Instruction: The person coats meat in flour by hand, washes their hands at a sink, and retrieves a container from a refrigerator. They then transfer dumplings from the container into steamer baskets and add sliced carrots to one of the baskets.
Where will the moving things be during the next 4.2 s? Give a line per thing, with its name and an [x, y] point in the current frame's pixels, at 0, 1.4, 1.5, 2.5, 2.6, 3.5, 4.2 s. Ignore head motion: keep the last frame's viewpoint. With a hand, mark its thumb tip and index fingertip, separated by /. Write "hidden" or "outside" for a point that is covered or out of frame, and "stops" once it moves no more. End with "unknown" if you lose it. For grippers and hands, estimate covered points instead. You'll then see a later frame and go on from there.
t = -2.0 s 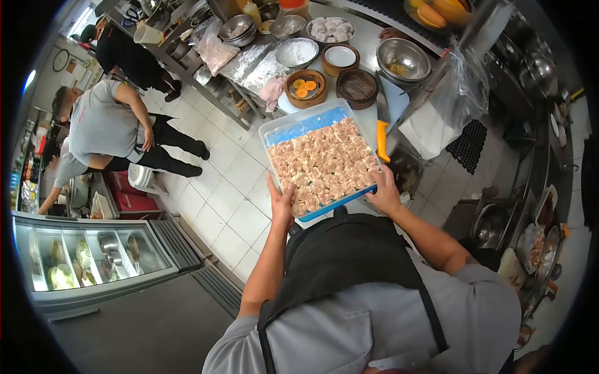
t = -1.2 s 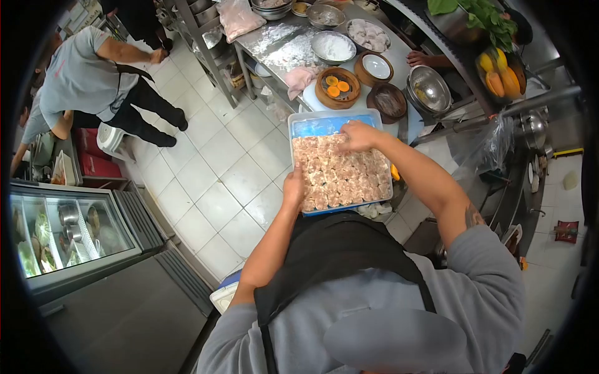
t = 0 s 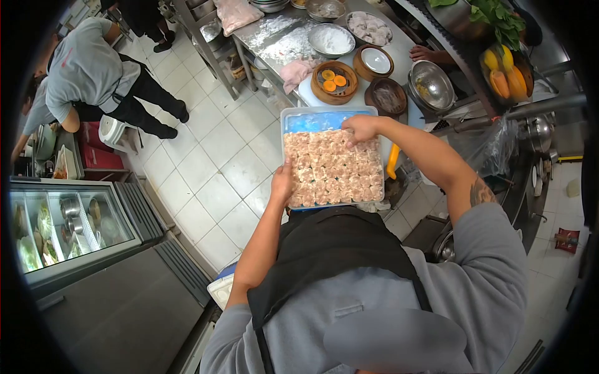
right hand: [351, 147]/[343, 130] [370, 148]/[367, 137] [370, 150]/[366, 139] [372, 148]/[359, 133] [370, 148]/[359, 133] [353, 142]/[363, 142] [349, 149]/[344, 133]

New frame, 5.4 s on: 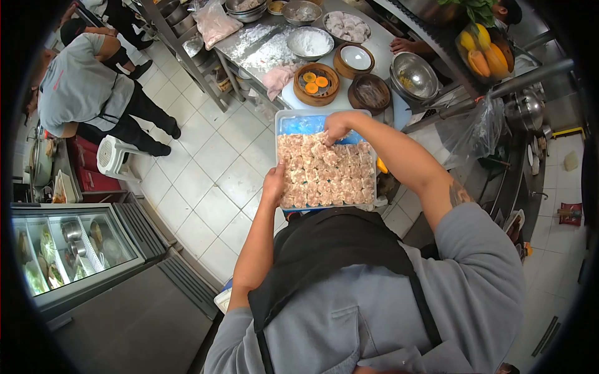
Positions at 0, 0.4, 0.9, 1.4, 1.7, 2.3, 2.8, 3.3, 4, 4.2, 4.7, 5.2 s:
raw pork dumpling: hidden hidden [343, 129] hidden hidden hidden [377, 79] [372, 82] stops
raw pork dumpling: hidden hidden [331, 129] [332, 131] [330, 129] [338, 128] [335, 129] [335, 128] [388, 89] [382, 88] stops
raw pork dumpling: hidden hidden hidden hidden hidden [320, 138] [319, 139] [319, 140] [319, 139] [318, 139] [319, 146] [333, 133]
right hand: [327, 147]/[334, 138] [331, 144]/[330, 131] [341, 124]/[340, 130] [339, 135]/[329, 121] [338, 131]/[337, 126] [347, 128]/[357, 125] [376, 82]/[383, 76] [349, 102]/[353, 100] [386, 95]/[391, 87] [380, 94]/[385, 87] [324, 154]/[326, 140] [339, 135]/[336, 126]

